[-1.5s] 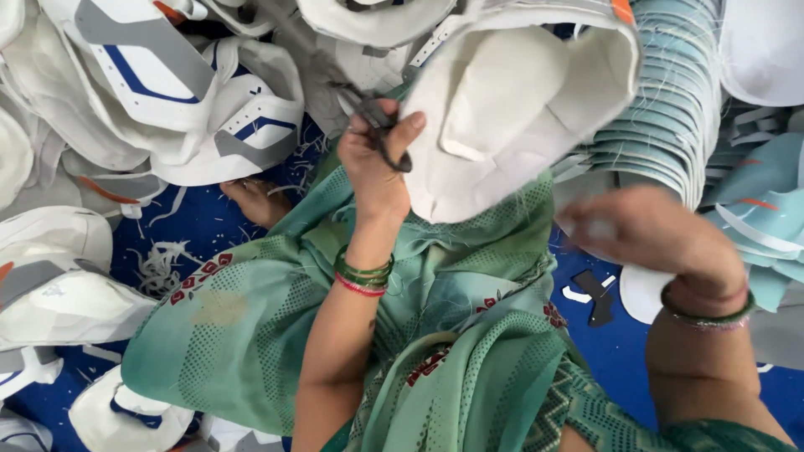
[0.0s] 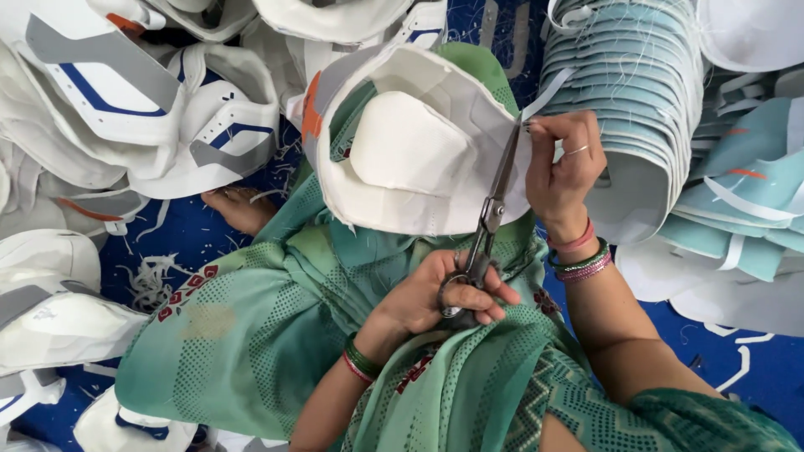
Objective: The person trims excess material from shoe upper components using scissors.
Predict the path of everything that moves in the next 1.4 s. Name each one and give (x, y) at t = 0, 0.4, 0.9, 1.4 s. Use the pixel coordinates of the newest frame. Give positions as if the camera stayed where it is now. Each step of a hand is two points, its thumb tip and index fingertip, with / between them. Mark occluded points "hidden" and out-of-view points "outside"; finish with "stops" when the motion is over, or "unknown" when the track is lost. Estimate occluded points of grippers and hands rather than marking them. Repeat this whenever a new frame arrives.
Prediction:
black-handled metal scissors: (490, 216) (485, 206) (463, 218) (474, 218)
left hand: (482, 299)/(493, 287) (478, 287)/(492, 267) (450, 298)/(472, 279) (446, 297)/(470, 289)
right hand: (540, 117)/(544, 125) (572, 104)/(620, 61) (516, 135)/(516, 122) (528, 123)/(534, 122)

